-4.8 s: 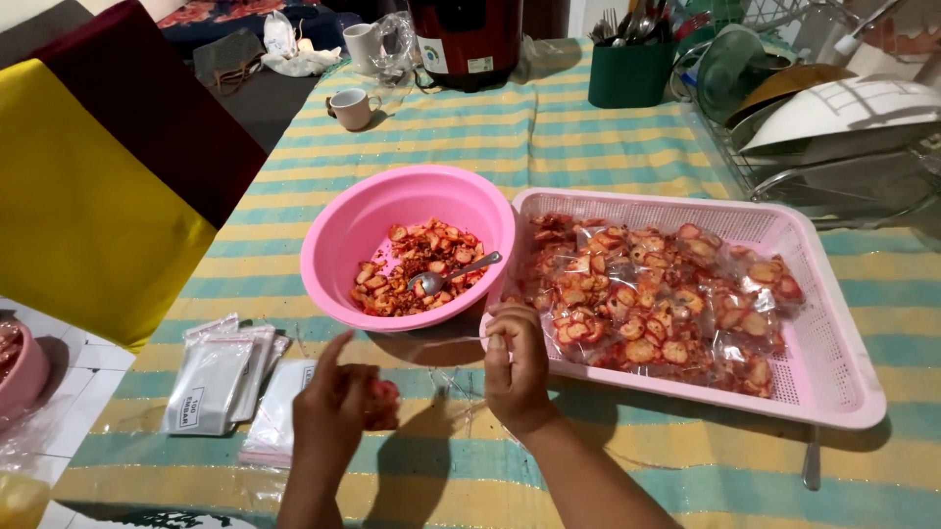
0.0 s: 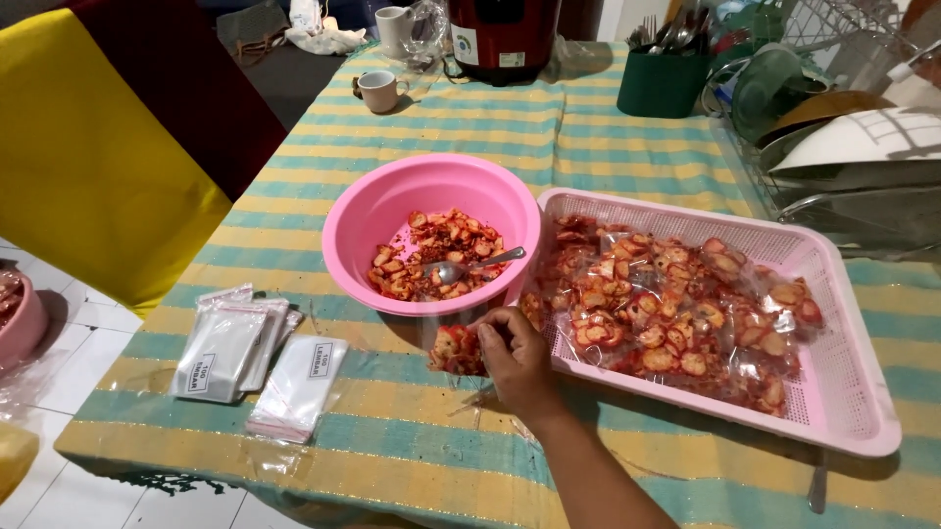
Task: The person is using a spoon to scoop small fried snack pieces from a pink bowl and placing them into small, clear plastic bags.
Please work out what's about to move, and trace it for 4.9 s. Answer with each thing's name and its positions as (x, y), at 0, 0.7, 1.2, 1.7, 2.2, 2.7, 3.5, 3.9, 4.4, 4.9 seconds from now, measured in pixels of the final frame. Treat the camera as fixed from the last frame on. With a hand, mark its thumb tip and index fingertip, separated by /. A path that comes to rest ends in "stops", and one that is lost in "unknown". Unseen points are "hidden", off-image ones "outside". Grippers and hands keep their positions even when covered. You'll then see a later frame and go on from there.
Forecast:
small clear bag filled with snacks: (457, 347) (457, 346) (457, 346) (476, 331) (467, 343) (447, 336) (430, 330) (427, 327) (421, 329) (427, 336)
right hand: (488, 329)/(483, 332) (489, 327)/(482, 329) (490, 323)/(481, 326) (515, 313)/(509, 317) (492, 321)/(486, 328) (505, 345)/(490, 345) (496, 343)/(500, 322) (479, 345)/(488, 326) (465, 348)/(472, 325) (487, 341)/(474, 323)

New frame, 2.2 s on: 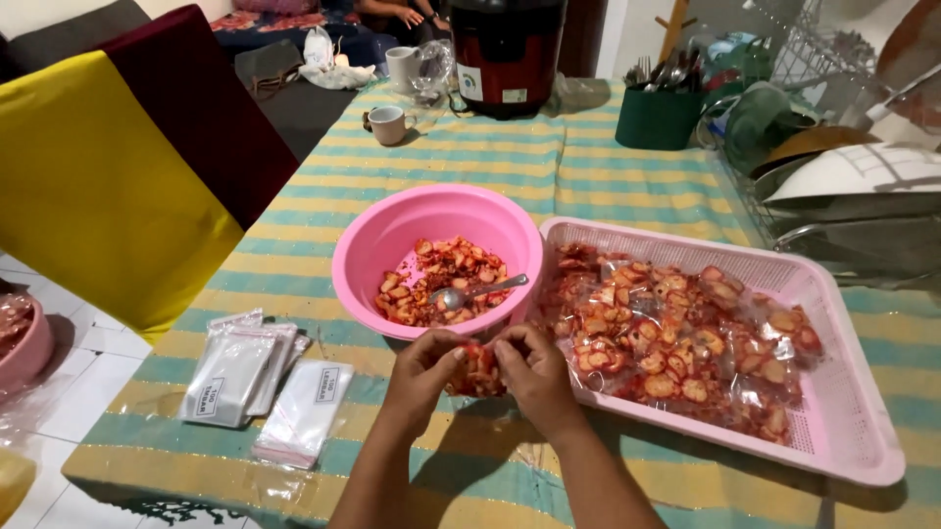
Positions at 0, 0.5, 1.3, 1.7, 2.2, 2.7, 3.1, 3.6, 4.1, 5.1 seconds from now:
small clear bag filled with snacks: (476, 367) (456, 361) (440, 355) (436, 352) (431, 353) (436, 360) (466, 375) (470, 375) (470, 374) (476, 380)
left hand: (463, 351)/(468, 346) (437, 350)/(439, 345) (416, 343)/(418, 339) (415, 340)/(416, 336) (411, 343)/(411, 338) (409, 347)/(413, 345) (449, 360)/(452, 353) (444, 355)/(457, 349) (444, 354)/(454, 340) (446, 369)/(456, 363)
right hand: (500, 346)/(495, 352) (513, 370)/(499, 370) (504, 368)/(507, 347) (487, 370)/(496, 351) (474, 372)/(481, 349) (495, 366)/(483, 347) (478, 362)/(481, 339) (494, 345)/(491, 335) (494, 352)/(483, 337) (504, 364)/(499, 362)

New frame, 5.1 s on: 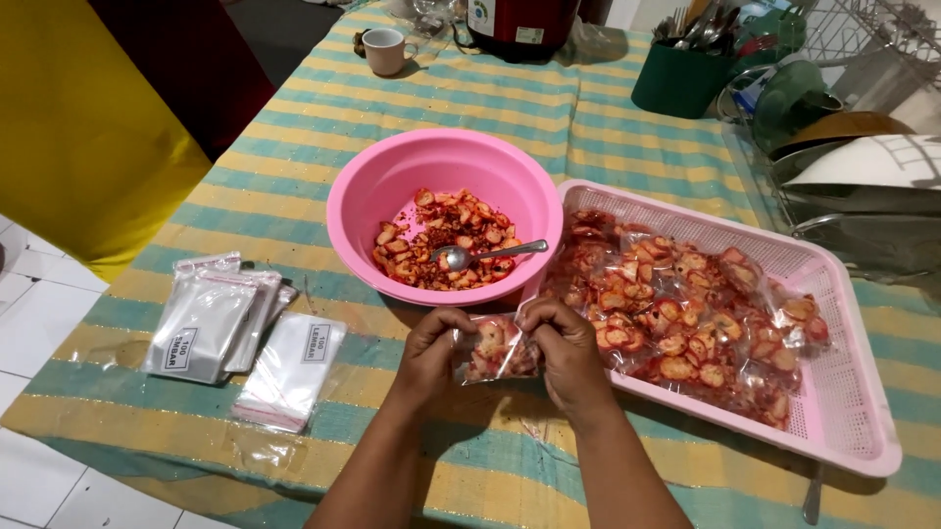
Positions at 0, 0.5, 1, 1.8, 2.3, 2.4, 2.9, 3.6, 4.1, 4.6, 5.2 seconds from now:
small clear bag filled with snacks: (497, 348) (503, 340) (489, 319) (490, 320) (491, 321) (490, 321) (492, 323) (493, 323) (485, 318) (482, 316) (717, 299)
left hand: (464, 333)/(476, 328) (488, 354)/(478, 321) (477, 334)/(460, 307) (479, 337)/(460, 309) (476, 337)/(458, 309) (475, 338)/(457, 310) (469, 332)/(461, 307) (461, 331)/(462, 306) (459, 327)/(460, 300) (457, 325)/(443, 284) (458, 329)/(448, 287)
right hand: (528, 332)/(526, 330) (533, 323)/(532, 325) (522, 325)/(525, 283) (505, 327)/(507, 297) (520, 317)/(507, 299) (522, 316)/(507, 299) (525, 312)/(507, 295) (530, 307)/(509, 291) (500, 334)/(497, 301) (503, 324)/(493, 297) (647, 297)/(637, 257)

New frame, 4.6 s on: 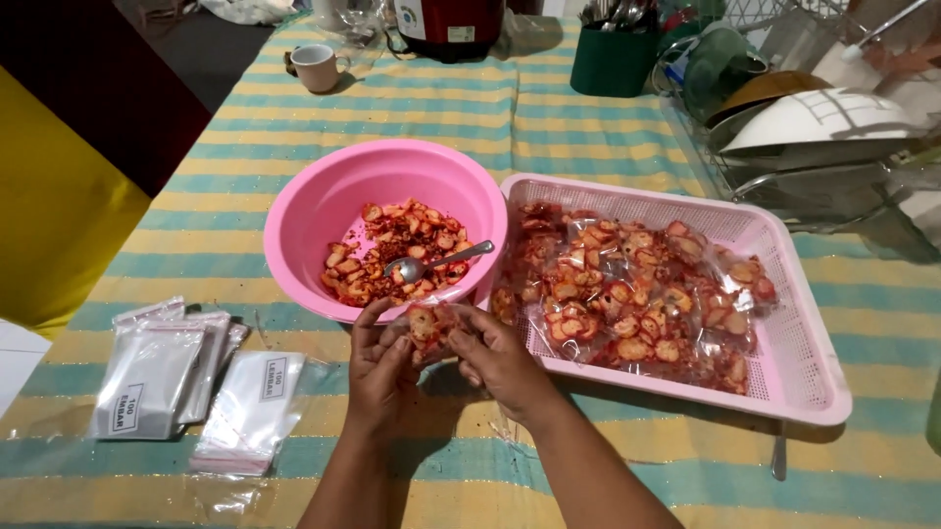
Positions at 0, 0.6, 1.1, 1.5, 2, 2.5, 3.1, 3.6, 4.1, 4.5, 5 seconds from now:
small clear bag filled with snacks: (431, 329) (650, 281) hidden hidden hidden hidden hidden hidden hidden hidden hidden
left hand: (406, 341)/(388, 302) (406, 346)/(392, 305) (476, 379)/(458, 342) (440, 362)/(444, 342) (408, 341)/(409, 343) (437, 349)/(433, 348) (433, 353)/(433, 351) stops
right hand: (449, 334)/(440, 308) (581, 290)/(572, 248) (489, 388)/(492, 301) (442, 428)/(442, 334) (432, 403)/(433, 338) (444, 366)/(452, 324) (447, 363)/(451, 326) stops

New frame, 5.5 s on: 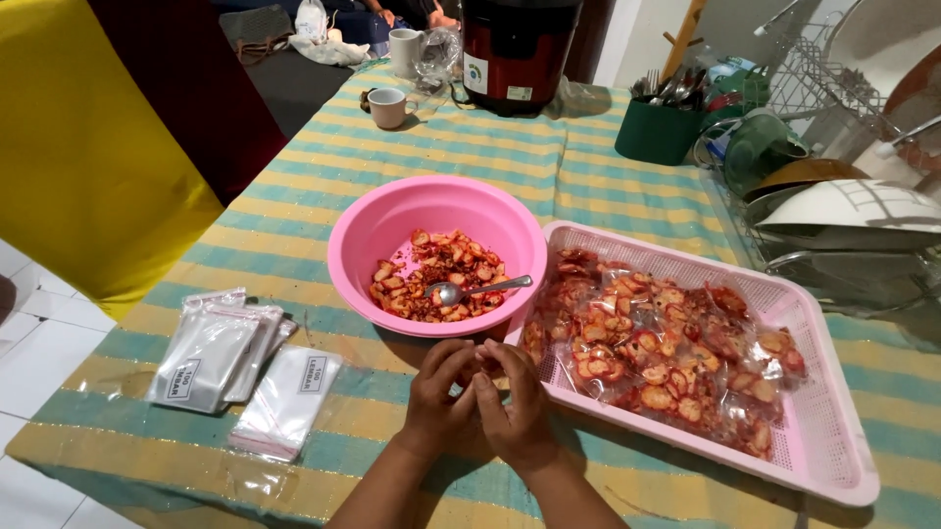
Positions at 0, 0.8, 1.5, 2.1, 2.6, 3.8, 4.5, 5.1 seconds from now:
empty clear plastic bag: hidden hidden (320, 388) (317, 398) (348, 417) (439, 384) (432, 375) (432, 380)
left hand: (476, 373)/(476, 355) (340, 390)/(328, 364) (315, 406)/(317, 396) (304, 401)/(303, 381) (339, 394)/(366, 378) (429, 411)/(432, 403) (411, 402)/(413, 399) (407, 399)/(408, 401)
right hand: (482, 379)/(489, 345) (473, 381)/(477, 346) (472, 380)/(474, 345) (471, 380)/(472, 345) (461, 393)/(464, 351) (470, 383)/(471, 375) (462, 389)/(462, 369) (462, 386)/(462, 367)

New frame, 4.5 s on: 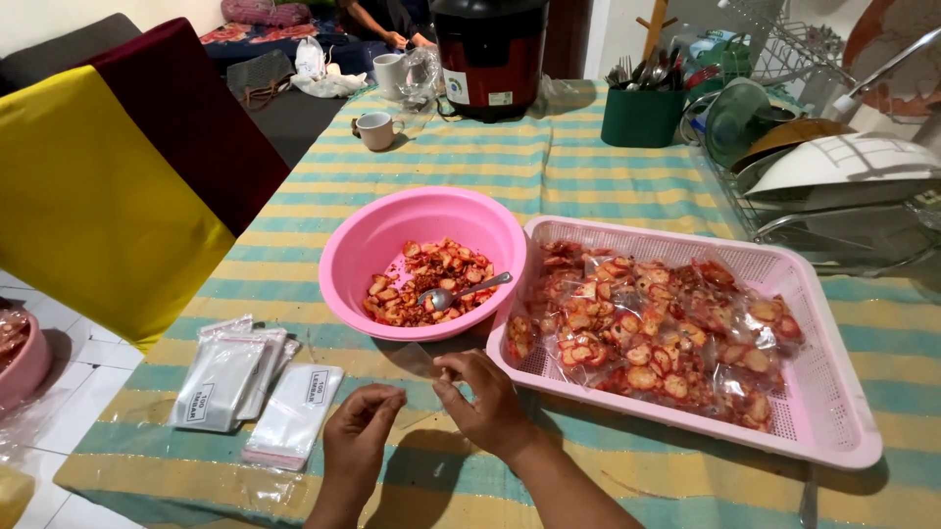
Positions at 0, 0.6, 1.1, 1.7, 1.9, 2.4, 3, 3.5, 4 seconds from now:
empty clear plastic bag: (413, 373) (414, 378) (408, 374) (418, 376) (418, 381) (429, 387) (439, 390) (434, 370) (450, 383)
left hand: (399, 401)/(400, 398) (395, 398)/(396, 400) (355, 376)/(365, 377) (393, 371)/(392, 361) (392, 371)/(393, 360) (412, 376)/(408, 363) (422, 377)/(423, 359) (387, 354)/(371, 317) (397, 339)/(393, 320)
right hand: (439, 383)/(438, 364) (440, 380)/(437, 363) (445, 378)/(449, 363) (438, 381)/(425, 356) (438, 382)/(424, 359) (437, 401)/(409, 362) (443, 393)/(424, 340) (440, 398)/(405, 361) (427, 394)/(398, 359)

